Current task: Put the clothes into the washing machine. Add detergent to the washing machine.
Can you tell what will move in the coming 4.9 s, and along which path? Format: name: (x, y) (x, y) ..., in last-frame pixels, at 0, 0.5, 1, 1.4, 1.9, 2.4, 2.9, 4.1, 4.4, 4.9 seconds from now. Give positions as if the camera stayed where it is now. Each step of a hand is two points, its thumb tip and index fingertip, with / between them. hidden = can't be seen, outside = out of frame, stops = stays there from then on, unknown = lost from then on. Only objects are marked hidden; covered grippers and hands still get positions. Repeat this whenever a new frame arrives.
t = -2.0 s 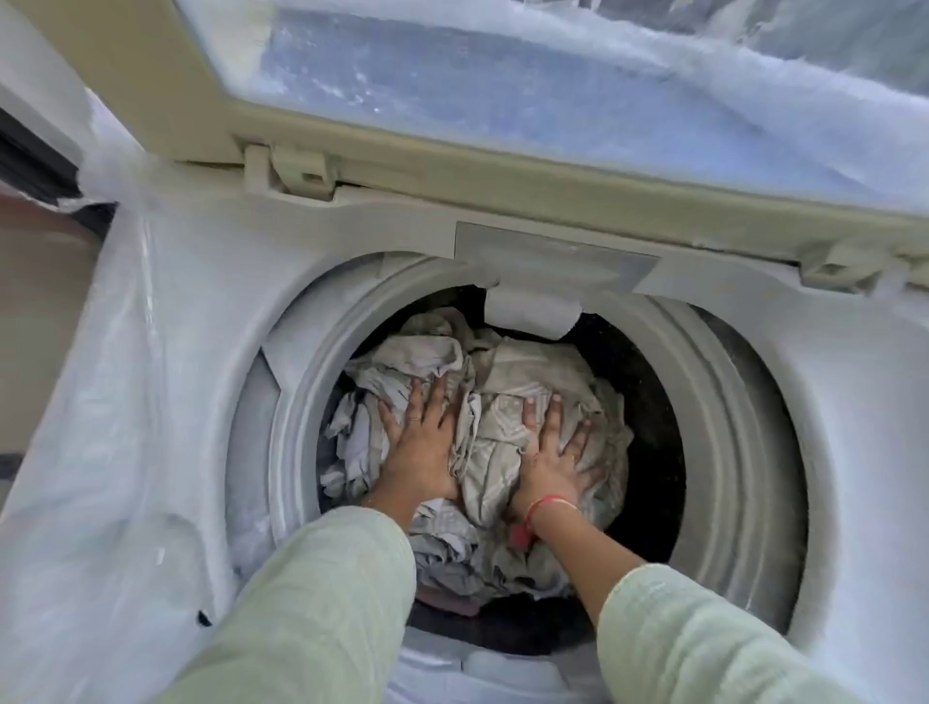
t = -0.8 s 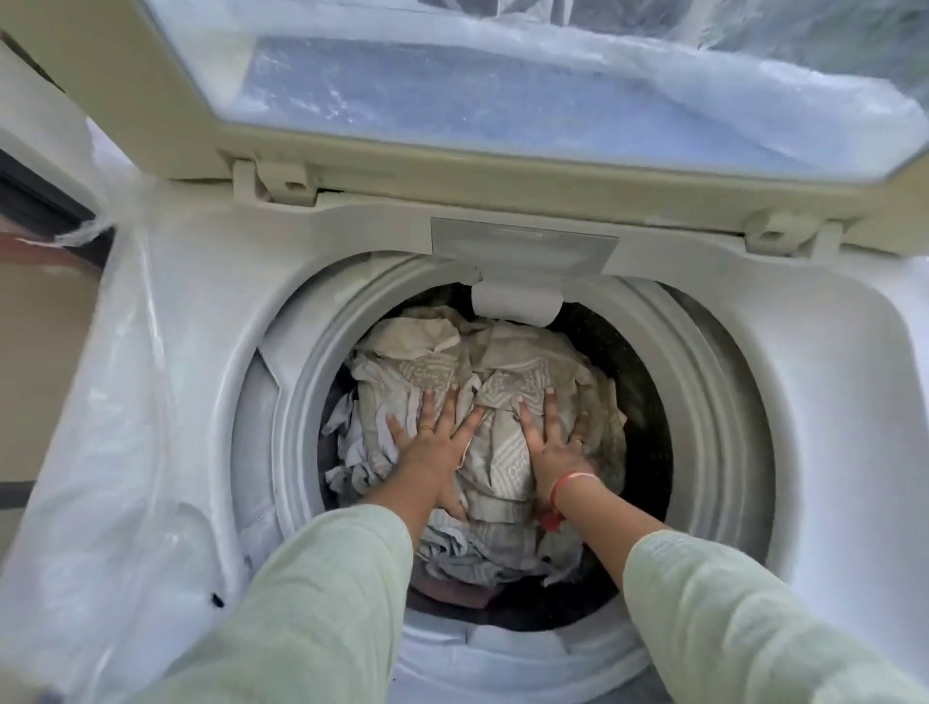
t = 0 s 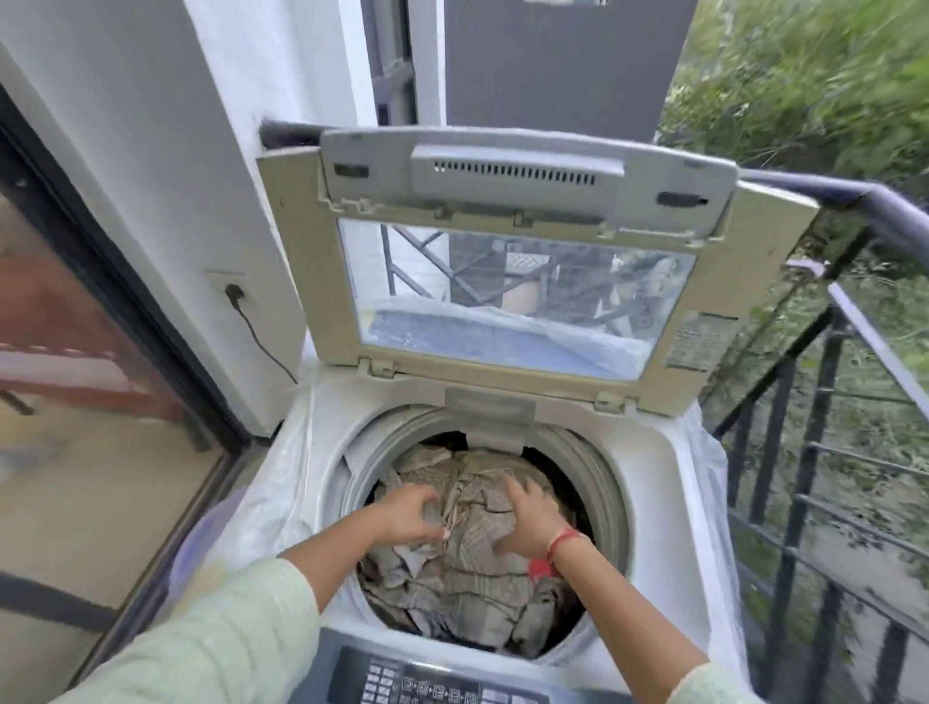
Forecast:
left hand: (449, 529)/(440, 490) (423, 432)/(412, 395) (302, 448)/(290, 414) (52, 464)/(45, 437) outside (121, 446)/(131, 425) (332, 458)/(331, 403) (337, 461)/(337, 401) stops
right hand: (493, 546)/(501, 467) (482, 486)/(521, 409) (472, 510)/(508, 456) (315, 484)/(332, 447) (144, 507)/(133, 466) (276, 491)/(284, 452) (412, 495)/(418, 465) (493, 388)/(483, 408) (485, 388)/(475, 413) (481, 416)/(477, 438)

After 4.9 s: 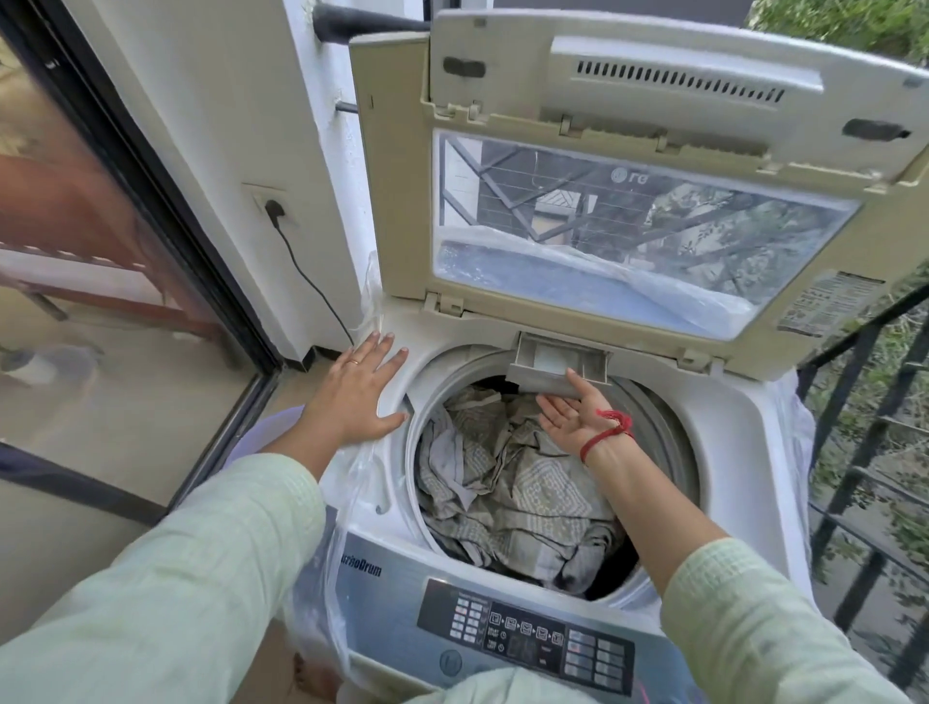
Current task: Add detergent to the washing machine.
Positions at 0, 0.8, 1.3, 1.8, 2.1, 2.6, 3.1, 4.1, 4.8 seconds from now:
left hand: (409, 410)/(405, 343) (409, 408)/(404, 341) (411, 407)/(405, 340) (413, 406)/(399, 336) (417, 420)/(390, 362) outside unknown
right hand: (561, 372)/(549, 393) (556, 377)/(547, 390) (558, 382)/(554, 395) (562, 435)/(551, 429) (531, 445)/(523, 441) outside unknown

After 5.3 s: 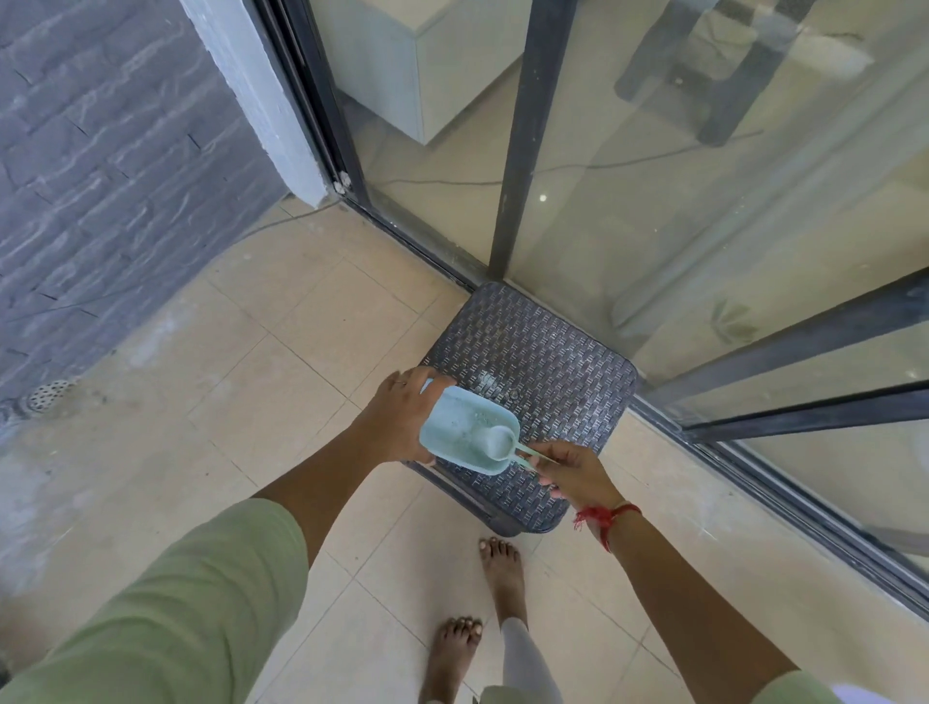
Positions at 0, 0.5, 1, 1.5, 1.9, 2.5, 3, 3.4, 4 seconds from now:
small pale green scoop: (511, 449) (713, 619) hidden hidden hidden hidden hidden hidden hidden
left hand: (434, 460)/(448, 382) (481, 493)/(479, 396) unknown
right hand: (529, 459)/(521, 454) (665, 596)/(656, 571) unknown

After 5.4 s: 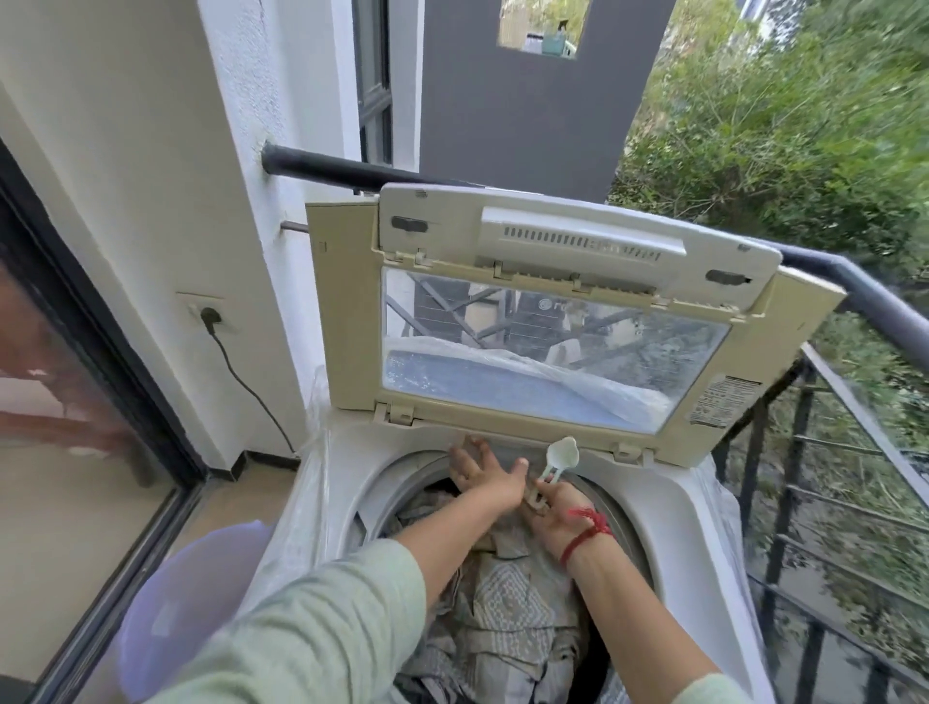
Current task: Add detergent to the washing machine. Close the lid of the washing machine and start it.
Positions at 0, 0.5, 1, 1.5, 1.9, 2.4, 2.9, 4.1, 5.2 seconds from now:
folding washing machine lid with window: (540, 345) (540, 345) (540, 345) (540, 345) (540, 345) (540, 345) (540, 345) (540, 345) (557, 404)
small pale green scoop: (556, 464) outside hidden hidden hidden hidden hidden hidden hidden
left hand: (521, 454)/(469, 440) outside unknown
right hand: (529, 487)/(523, 475) (263, 698)/(258, 675) unknown

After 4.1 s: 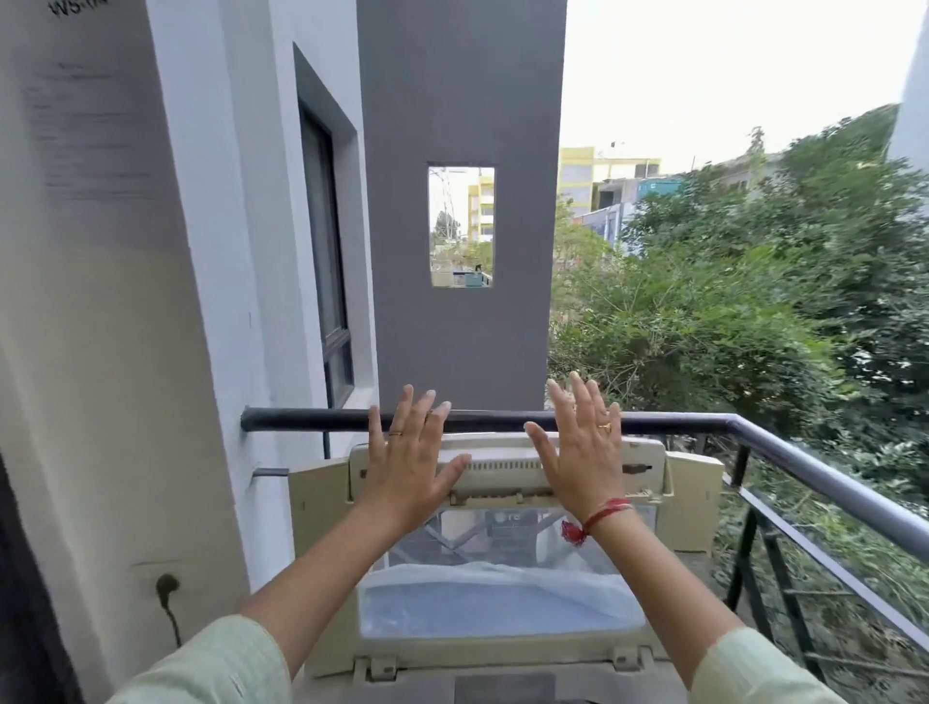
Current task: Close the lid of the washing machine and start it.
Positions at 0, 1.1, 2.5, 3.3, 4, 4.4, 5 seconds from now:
folding washing machine lid with window: (505, 559) (534, 627) outside stops
left hand: (470, 453)/(444, 404) (491, 645)/(461, 553) outside outside outside outside outside
right hand: (532, 423)/(553, 388) (565, 603)/(604, 605) outside outside outside outside outside

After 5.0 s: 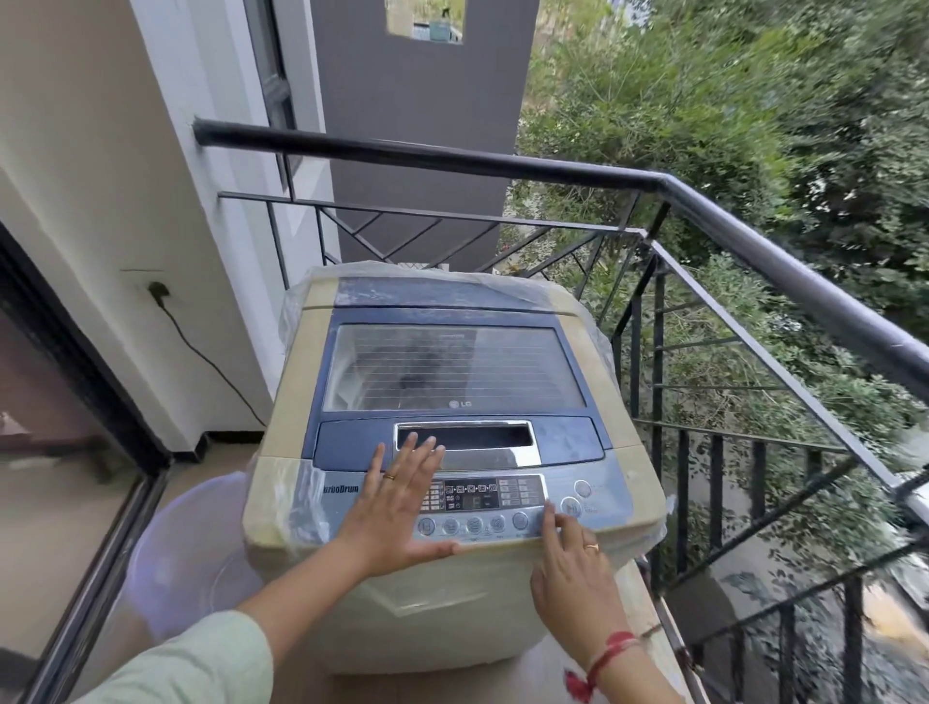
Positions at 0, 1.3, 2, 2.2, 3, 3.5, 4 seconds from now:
left hand: (461, 543)/(437, 451) (440, 544)/(407, 456) (466, 546)/(438, 458) stops
right hand: (539, 608)/(547, 531) (464, 598)/(462, 527) (511, 638)/(502, 537) (516, 646)/(502, 543) (537, 581)/(527, 505) (552, 593)/(583, 517) (570, 555)/(566, 491)

